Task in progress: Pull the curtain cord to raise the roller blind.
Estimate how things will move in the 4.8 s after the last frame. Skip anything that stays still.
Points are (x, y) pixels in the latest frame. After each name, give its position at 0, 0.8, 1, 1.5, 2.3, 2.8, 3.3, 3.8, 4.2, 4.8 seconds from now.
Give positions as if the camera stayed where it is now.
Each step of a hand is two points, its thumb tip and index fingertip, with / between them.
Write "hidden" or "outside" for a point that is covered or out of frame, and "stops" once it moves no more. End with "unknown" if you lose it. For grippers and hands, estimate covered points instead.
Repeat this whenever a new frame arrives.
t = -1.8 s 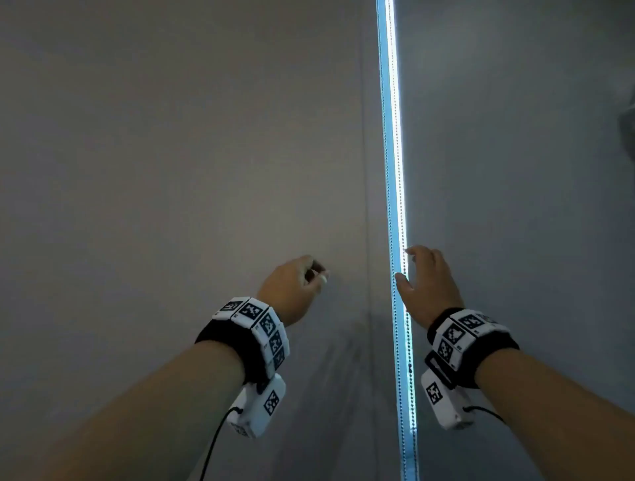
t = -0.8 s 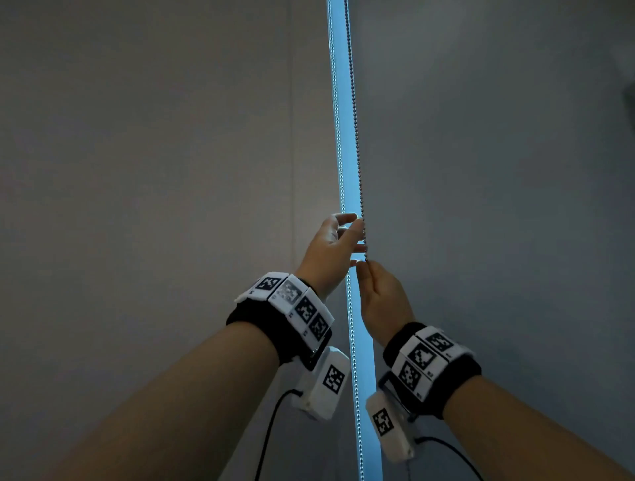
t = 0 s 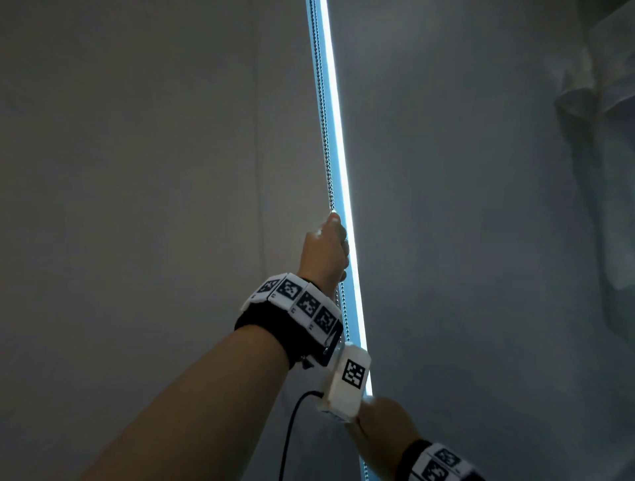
metal bead chain cord: (339, 238) (348, 264) (347, 241) (349, 253) (353, 243) (360, 248) (359, 254) (342, 244) (344, 246) (353, 230)
gray fabric roller blind: (167, 238) (153, 233) (147, 223) (141, 184) (127, 118) (118, 75) (113, 44) (125, 11) outside hidden
left hand: (336, 216)/(333, 241) (362, 351)/(362, 371) (364, 365)/(355, 384) (337, 241)/(350, 243) (356, 246)/(362, 267) (382, 333)/(384, 347) (342, 263)/(360, 282) (332, 191)/(341, 214) (346, 240)/(363, 256) (362, 301)/(377, 322)
right hand: (345, 414)/(343, 412) (324, 216)/(328, 207) (331, 209)/(330, 234) (342, 293)/(338, 314) (384, 315)/(363, 331) (346, 208)/(337, 212) (352, 270)/(341, 291) (352, 356)/(356, 378) (354, 224)/(339, 231) (342, 217)/(351, 238)

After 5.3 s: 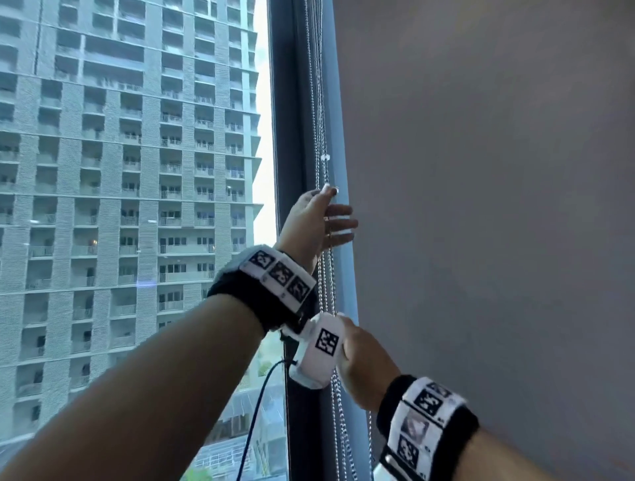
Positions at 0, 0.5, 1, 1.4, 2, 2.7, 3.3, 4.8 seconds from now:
metal bead chain cord: (329, 253) (326, 248) (334, 252) (339, 233) (328, 246) (335, 244) (341, 245) (306, 241)
left hand: (326, 185)/(338, 193) (320, 190)/(327, 208) (351, 294)/(354, 318) (313, 255)/(339, 274) (323, 176)/(323, 200) (340, 246)/(345, 273) (345, 283)/(353, 312) (309, 209)/(314, 236)
right hand: (329, 332)/(324, 341) (342, 260)/(327, 268) (317, 200)/(318, 209) (329, 200)/(326, 227) (326, 336)/(321, 358) (335, 183)/(327, 192) (328, 203)/(331, 230) (328, 246)/(330, 237)

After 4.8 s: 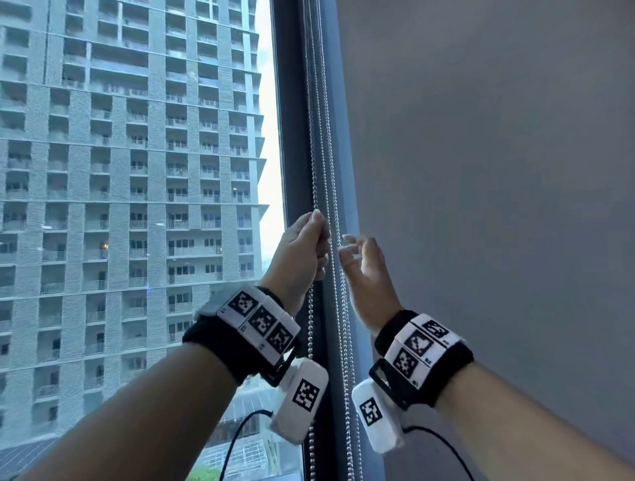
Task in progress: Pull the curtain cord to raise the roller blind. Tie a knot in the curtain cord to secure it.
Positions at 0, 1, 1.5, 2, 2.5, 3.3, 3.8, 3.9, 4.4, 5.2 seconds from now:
metal bead chain cord: (317, 243) (317, 259) (354, 261) (370, 284) (344, 230) (336, 226) (337, 225) (335, 227) (334, 222) (351, 248)
left hand: (320, 212)/(326, 238) (325, 283)/(331, 296) (329, 277)/(325, 257) (376, 281)/(383, 268) (333, 235)/(331, 227) (312, 223)/(330, 214) (340, 210)/(344, 223) (342, 204)/(344, 227) (307, 200)/(312, 227) (332, 278)/(323, 293)
right hand: (340, 248)/(341, 239) (310, 258)/(303, 264) (351, 260)/(336, 262) (372, 290)/(369, 284) (363, 253)/(348, 242) (341, 215)/(334, 229) (337, 221)/(334, 237) (339, 222)/(334, 238) (348, 222)/(348, 244) (361, 235)/(358, 250)

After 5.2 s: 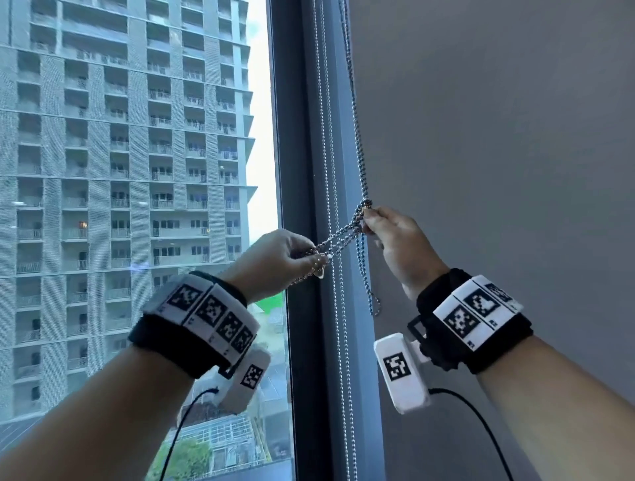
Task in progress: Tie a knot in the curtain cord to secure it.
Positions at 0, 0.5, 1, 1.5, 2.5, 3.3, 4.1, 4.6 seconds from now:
metal bead chain cord: (355, 223) (357, 218) (347, 193) (369, 202) (351, 210) (369, 234) (349, 177) (346, 193)
left hand: (333, 257)/(322, 274) (335, 259)/(312, 267) (323, 153)/(329, 173) (324, 314)/(302, 321) (342, 212)/(337, 175) (349, 243)/(353, 248) (336, 191)/(356, 167) (346, 180)/(356, 184)
right hand: (367, 209)/(363, 226) (369, 206)/(365, 228) (360, 199)/(352, 210) (382, 189)/(375, 201) (341, 221)/(344, 214) (394, 248)/(406, 228) (347, 160)/(336, 169) (349, 174)/(352, 185)

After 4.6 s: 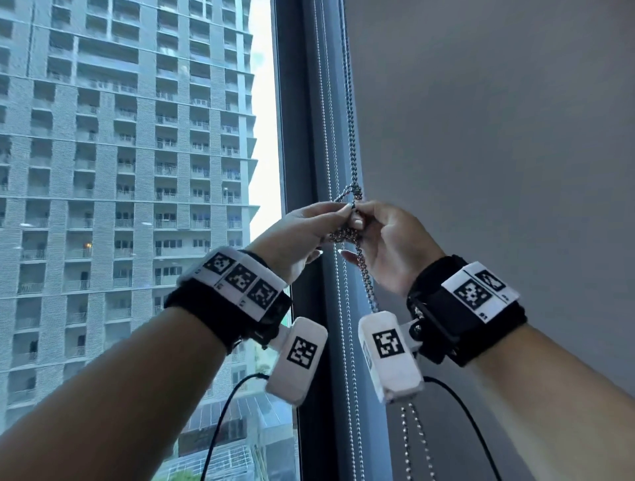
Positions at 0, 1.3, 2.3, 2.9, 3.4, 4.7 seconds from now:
metal bead chain cord: (352, 223) (356, 233) (356, 233) (357, 253) (354, 264) (338, 206)
left hand: (352, 210)/(361, 213) (321, 294)/(317, 319) (322, 275)/(319, 291) (349, 311)/(352, 310) (352, 263)/(364, 255) (317, 201)/(331, 208)
right hand: (355, 206)/(358, 217) (364, 219)/(364, 238) (362, 227)/(364, 218) (341, 284)/(334, 301) (367, 281)/(362, 272) (343, 202)/(337, 209)

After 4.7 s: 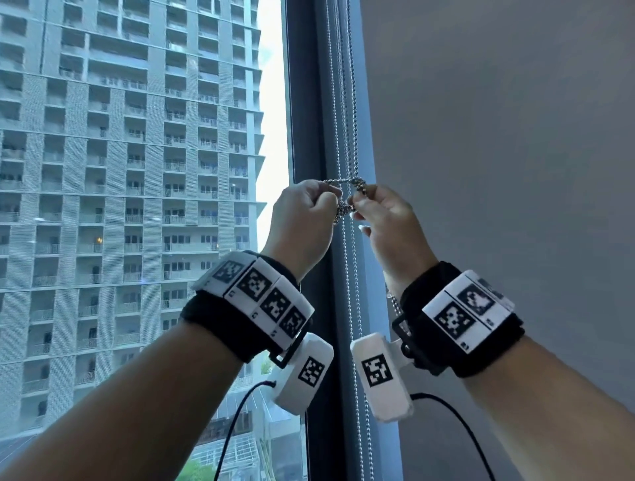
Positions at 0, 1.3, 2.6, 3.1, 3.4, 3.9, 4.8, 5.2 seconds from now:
metal bead chain cord: (350, 198) (354, 205) (363, 260) (372, 264) (379, 225) (349, 217) (352, 196) (363, 193)
left hand: (329, 194)/(343, 201) (333, 228)/(336, 250) (354, 299)/(366, 291) (356, 309)/(353, 308) (370, 232)/(397, 225) (336, 208)/(344, 197) (357, 172)/(372, 183) (367, 176)/(362, 189)
right hand: (356, 194)/(350, 202) (373, 205)/(368, 216) (358, 298)/(345, 303) (393, 270)/(404, 268) (393, 264)/(382, 268) (352, 193)/(340, 201) (355, 176)/(346, 181) (366, 165)/(369, 168)

